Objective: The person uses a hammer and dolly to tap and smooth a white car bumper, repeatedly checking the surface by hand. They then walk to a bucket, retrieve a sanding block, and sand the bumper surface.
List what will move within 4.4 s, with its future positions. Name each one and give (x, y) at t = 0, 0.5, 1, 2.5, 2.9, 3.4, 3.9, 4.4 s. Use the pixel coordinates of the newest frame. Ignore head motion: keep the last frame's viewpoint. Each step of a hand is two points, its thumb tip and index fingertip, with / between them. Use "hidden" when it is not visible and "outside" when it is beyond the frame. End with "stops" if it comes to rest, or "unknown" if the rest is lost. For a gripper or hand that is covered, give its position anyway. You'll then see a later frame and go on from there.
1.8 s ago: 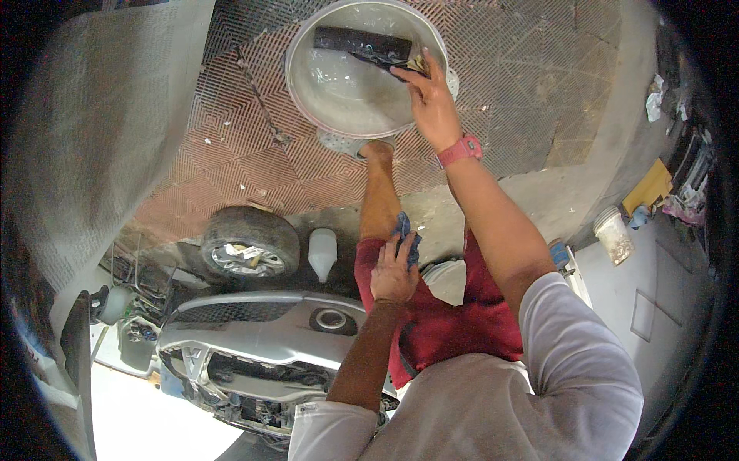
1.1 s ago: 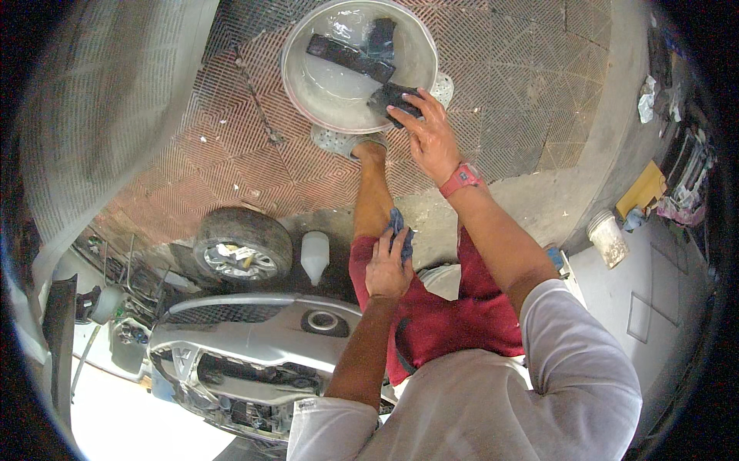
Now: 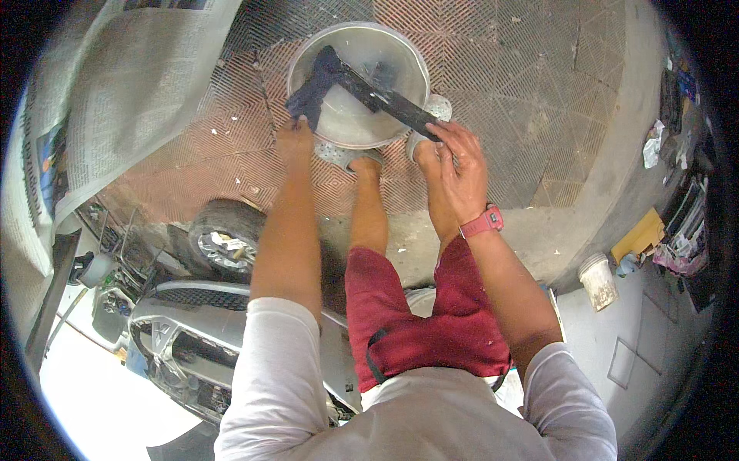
black sandpaper sheet: (406, 113) (403, 112) (377, 168) (291, 433) (192, 289) (262, 229) outside (271, 431)
yellow-green sandpaper sheet: hidden hidden hidden outside (562, 7) (535, 6) hidden hidden
left hand: (306, 116)/(291, 122) (290, 142)/(274, 149) (364, 179)/(357, 161) outside/(291, 374) (226, 343)/(230, 274) (291, 281)/(263, 222) outside/(292, 447) outside/(243, 419)
right hand: (443, 146)/(433, 127) (441, 153)/(430, 129) (405, 247)/(415, 189) unknown

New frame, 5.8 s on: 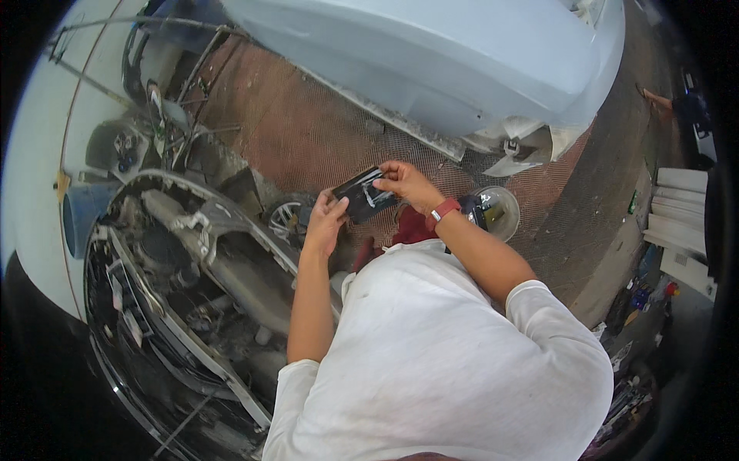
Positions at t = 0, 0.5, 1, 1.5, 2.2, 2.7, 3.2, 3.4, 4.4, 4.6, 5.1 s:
black sandpaper sheet: (365, 194) (387, 149) (394, 153) (455, 162) (496, 133) (507, 120) (439, 93) (507, 111) (450, 80) (471, 93) (437, 91)
left hand: (346, 198)/(340, 188) (370, 144)/(364, 139) (383, 143)/(384, 142) (309, 84)/(313, 88) (318, 78)/(324, 77) (326, 74)/(336, 79) (326, 80)/(335, 81) (323, 83)/(334, 80) (318, 80)/(328, 80) stops
right hand: (375, 183)/(373, 173) (406, 140)/(408, 145) (402, 146)/(405, 134) (460, 158)/(480, 166) (487, 121)/(512, 147) (492, 105)/(521, 129) (422, 75)/(465, 96) (494, 89)/(522, 121) (442, 62)/(482, 92) (449, 66)/(488, 97) (430, 100)/(447, 102)

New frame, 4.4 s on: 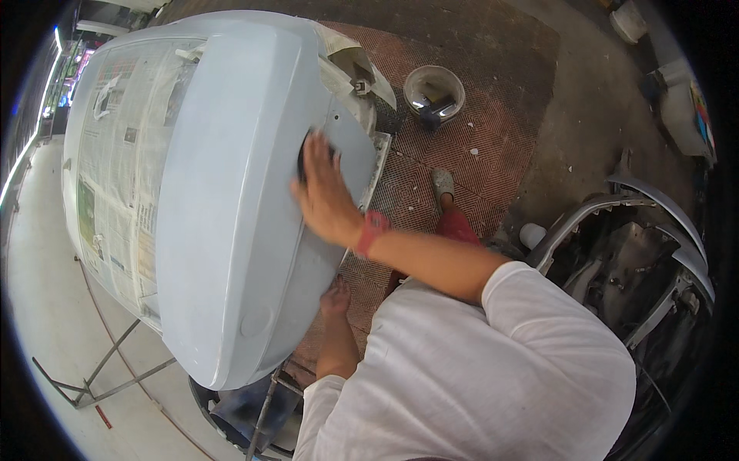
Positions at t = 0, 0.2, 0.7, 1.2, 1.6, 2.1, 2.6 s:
black sandpaper sheet: (313, 158) (322, 135) (327, 169) (350, 114) (353, 115) (381, 146) (394, 140)
left hand: (330, 284)/(330, 274) (335, 285)/(329, 274) (333, 286)/(328, 275) (334, 289)/(328, 280) (335, 287)/(329, 278) (384, 285)/(378, 281) (543, 367)/(549, 320)
right hand: (296, 168)/(318, 125) (299, 161)/(322, 119) (338, 174)/(336, 157) (337, 104)/(346, 102) (333, 106)/(345, 104) (362, 153)/(363, 127) (379, 142)/(372, 130)

